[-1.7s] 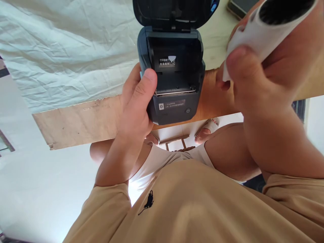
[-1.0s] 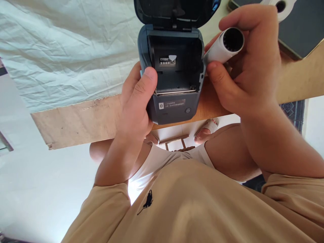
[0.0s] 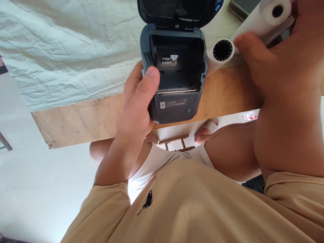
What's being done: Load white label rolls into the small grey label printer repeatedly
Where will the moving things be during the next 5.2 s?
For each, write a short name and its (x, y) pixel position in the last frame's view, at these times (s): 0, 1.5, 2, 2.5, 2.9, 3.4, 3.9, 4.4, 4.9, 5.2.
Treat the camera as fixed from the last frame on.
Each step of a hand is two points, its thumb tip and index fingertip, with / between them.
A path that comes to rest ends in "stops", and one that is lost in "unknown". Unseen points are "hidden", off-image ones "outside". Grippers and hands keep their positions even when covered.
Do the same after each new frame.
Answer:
small grey label printer: (174, 70) (174, 69) (175, 69) (178, 81) (176, 61) (179, 65) (180, 73) (176, 71) (179, 68) (179, 69)
thick white label roll with narrow core: (263, 22) (253, 28) (231, 44) (201, 65) (176, 83) (181, 84) hidden hidden hidden hidden
left hand: (139, 55)/(172, 71) (150, 58)/(172, 70) (159, 13)/(169, 58) (177, 31)/(175, 43) (184, 47)/(161, 26) (179, 102)/(164, 45) (195, 97)/(168, 61) (183, 83)/(171, 63) (163, 6)/(179, 25) (147, 41)/(173, 57)
right hand: (232, 48)/outside (224, 54)/(243, 9) unknown

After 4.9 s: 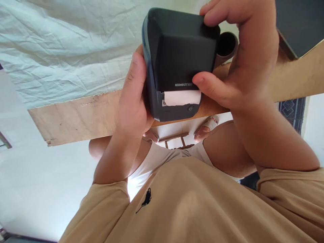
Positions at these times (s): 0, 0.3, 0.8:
left hand: outside/(179, 16) (145, 32)/(173, 50) (135, 47)/(157, 70)

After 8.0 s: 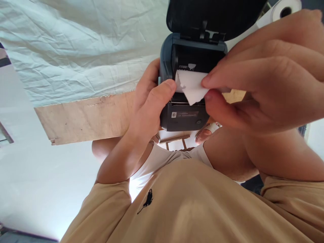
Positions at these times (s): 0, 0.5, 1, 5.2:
small grey label printer: (191, 68) (194, 73) (197, 77) (189, 74)
thin white label roll with wide black core: (195, 84) (198, 99) (201, 111) (287, 55)

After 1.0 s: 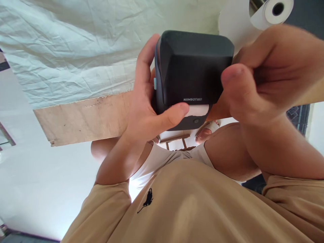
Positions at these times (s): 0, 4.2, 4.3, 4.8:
small grey label printer: (191, 76) (183, 73) stops
thin white label roll with wide black core: (196, 110) (279, 51) (248, 73) (230, 78)
left hand: (187, 105)/(163, 45) (171, 48)/(177, 66) (164, 25)/(179, 49) (132, 49)/(177, 65)

